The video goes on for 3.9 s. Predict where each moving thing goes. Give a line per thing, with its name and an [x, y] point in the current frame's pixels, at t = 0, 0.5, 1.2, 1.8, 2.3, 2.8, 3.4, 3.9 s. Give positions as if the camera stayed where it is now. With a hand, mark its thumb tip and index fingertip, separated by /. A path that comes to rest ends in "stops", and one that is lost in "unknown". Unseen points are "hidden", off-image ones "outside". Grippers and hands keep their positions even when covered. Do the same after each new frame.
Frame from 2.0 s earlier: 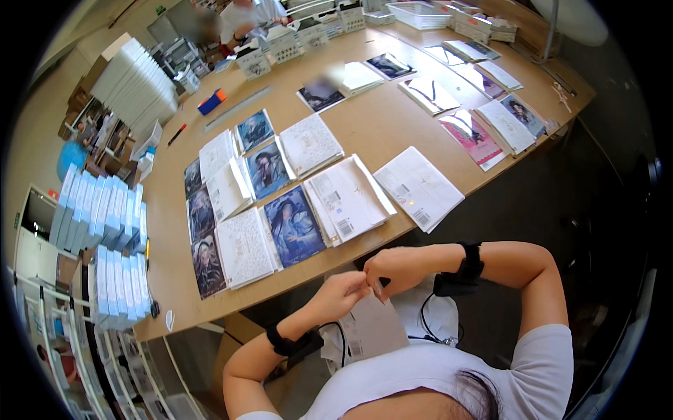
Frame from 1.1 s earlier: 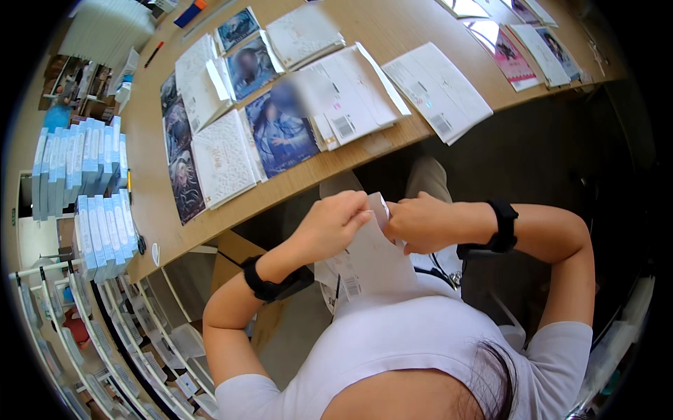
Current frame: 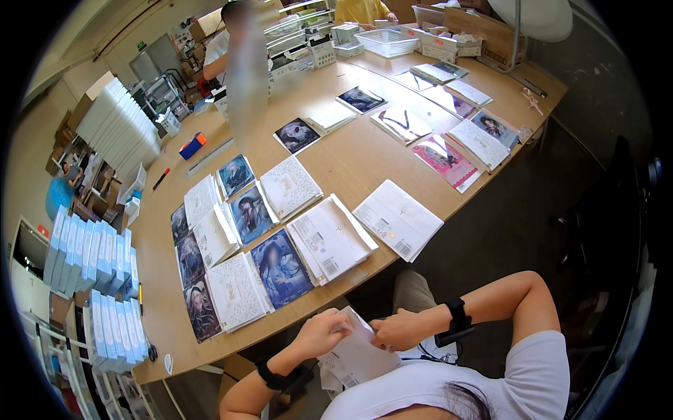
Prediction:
white patterned envelope with art card: [360, 352] [358, 351] [354, 352] [353, 355] [347, 360] [349, 359] [350, 352] [348, 351]
left hand: [347, 334]/[347, 331] [345, 333]/[345, 330] [345, 335]/[345, 331] [340, 337]/[342, 334] [331, 341]/[331, 339] [334, 342]/[334, 340] [329, 337]/[328, 338] [333, 332]/[314, 337]
right hand: [394, 353]/[385, 351] [389, 350]/[384, 350] [393, 354]/[387, 354] [392, 354]/[389, 354] [394, 353]/[389, 360] [398, 360]/[394, 361] [400, 355]/[403, 355] [385, 351]/[386, 343]

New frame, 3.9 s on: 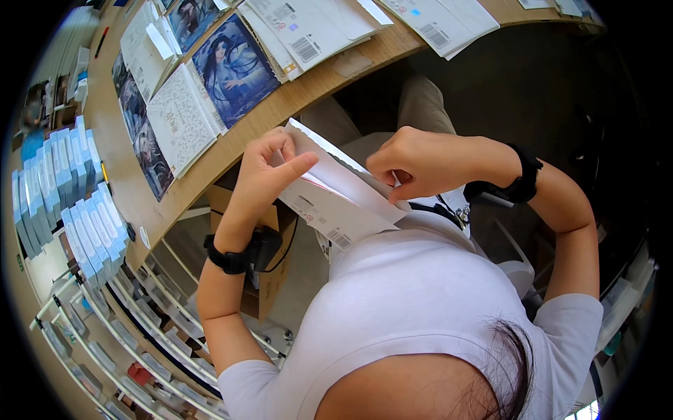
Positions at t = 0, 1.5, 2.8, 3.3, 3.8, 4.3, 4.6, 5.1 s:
white patterned envelope with art card: [336, 192] [302, 217] [275, 226] [247, 215] [232, 224] [225, 235] [222, 243] [233, 229]
left hand: [312, 159]/[283, 168] [288, 186]/[277, 151] [256, 217]/[247, 183] [244, 207]/[226, 177] [214, 226]/[212, 173] [209, 232]/[212, 182] [209, 234]/[210, 187] [221, 225]/[223, 171]
right hand: [394, 196]/[396, 183] [334, 217]/[306, 211] [342, 241]/[331, 235] [297, 217]/[293, 208] [286, 206]/[270, 207] [275, 231]/[264, 226] [270, 245]/[260, 239] [267, 231]/[257, 228]

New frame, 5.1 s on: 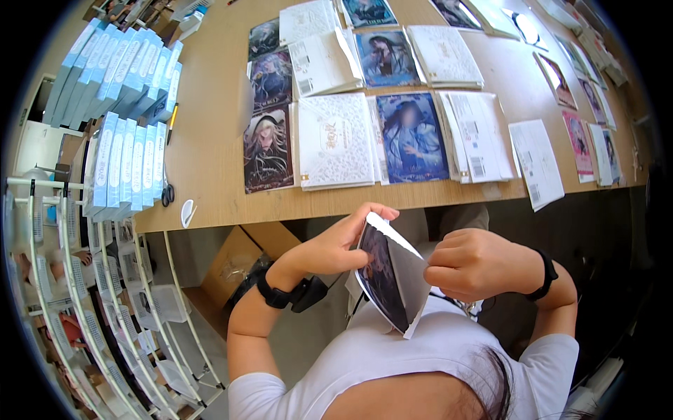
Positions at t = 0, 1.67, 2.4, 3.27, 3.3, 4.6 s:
white patterned envelope with art card: [394, 271] [358, 241] [374, 189] [397, 183] [402, 189] hidden
left hand: [365, 261]/[392, 218] [318, 266]/[340, 195] [311, 212]/[319, 168] [370, 223]/[375, 219] [370, 224]/[374, 224] [347, 94]/[321, 61]
right hand: [442, 283]/[446, 278] [416, 298]/[407, 301] [420, 230]/[423, 161] [461, 249]/[455, 189] [464, 248]/[458, 189] [520, 222]/[523, 204]

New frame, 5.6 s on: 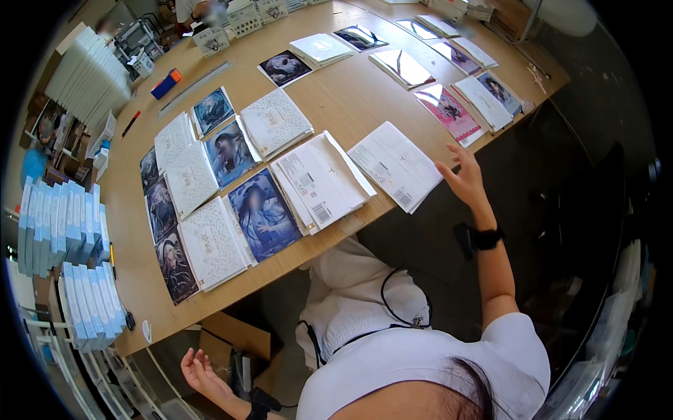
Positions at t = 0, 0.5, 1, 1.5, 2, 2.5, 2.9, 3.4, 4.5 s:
white patterned envelope with art card: [395, 165] [411, 157] [431, 135] [324, 314] [323, 324] [320, 324] [320, 321] [321, 322] [323, 327]
left hand: [193, 358]/[189, 351] [203, 342]/[200, 337] [208, 331]/[205, 324] [292, 288]/[289, 274] [310, 284]/[308, 270] [308, 289]/[305, 278] [307, 288]/[305, 275] [308, 292]/[309, 284] [305, 299]/[304, 296]
right hand: [438, 169]/[449, 151] [427, 176]/[446, 162] [460, 145]/[469, 148] [363, 309]/[368, 296] [332, 281]/[321, 271] [325, 275]/[321, 272] [322, 274]/[320, 271] [328, 279]/[325, 278] [347, 298]/[340, 303]

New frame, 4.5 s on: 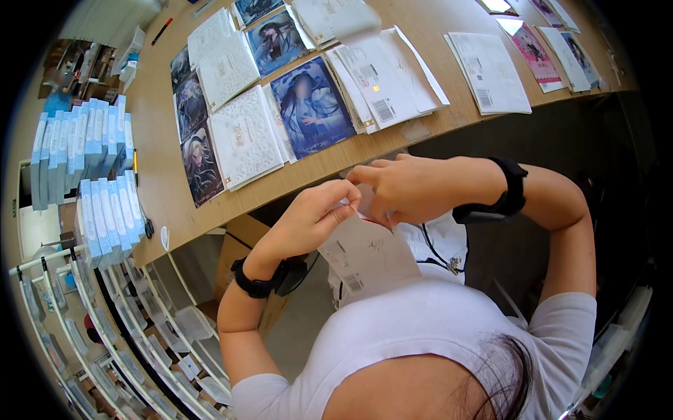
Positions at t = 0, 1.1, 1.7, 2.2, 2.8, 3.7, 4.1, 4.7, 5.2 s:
white patterned envelope with art card: [366, 248] [362, 238] [356, 236] [355, 237] [349, 235] [340, 233] [352, 235] [342, 239] [329, 242]
left hand: [349, 210]/[349, 206] [349, 213]/[354, 209] [344, 214]/[347, 207] [341, 215]/[346, 211] [338, 213]/[341, 208] [323, 209]/[323, 204] [325, 214]/[323, 210] [329, 234]/[313, 164] [300, 256]/[309, 179]
right hand: [397, 217]/[388, 222] [394, 233]/[384, 230] [395, 235]/[392, 234] [402, 241]/[393, 242] [413, 253]/[399, 253] [420, 256]/[411, 253] [374, 235]/[369, 205] [359, 229]/[350, 220] [367, 234]/[351, 222]

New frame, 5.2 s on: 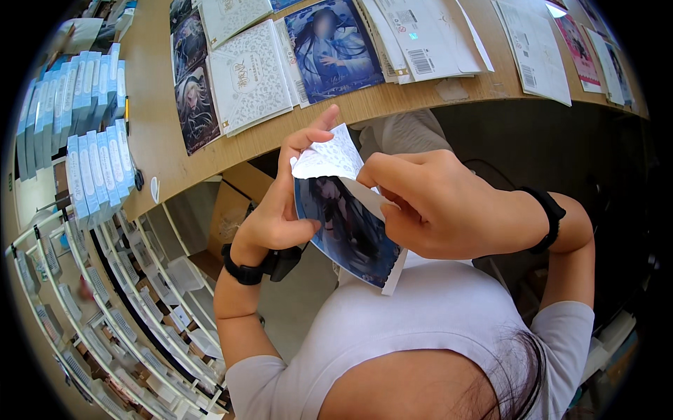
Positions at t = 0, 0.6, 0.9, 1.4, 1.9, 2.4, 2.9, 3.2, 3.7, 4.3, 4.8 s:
white patterned envelope with art card: [347, 210] [342, 217] [339, 218] [327, 168] [318, 126] [294, 98] [280, 70] [327, 41] [453, 23] [393, 53] [289, 76]
left hand: [308, 221]/[328, 129] [312, 234]/[333, 138] [308, 231]/[328, 139] [295, 196]/[303, 86] [276, 166]/[278, 39] [265, 153]/[244, 24] [257, 130]/[249, 39] [288, 107]/[248, 13] [413, 70]/outside [330, 116]/outside [263, 139]/[239, 17]
right hand: [396, 206]/[380, 189] [402, 209]/[376, 186] [398, 193]/[368, 175] [396, 123]/[348, 112] [412, 72]/[350, 53] [401, 88]/[328, 66] [314, 125]/[277, 82] [379, 71]/[352, 26] [512, 62]/[509, 17] [483, 45]/[450, 10] [390, 50]/[317, 17]

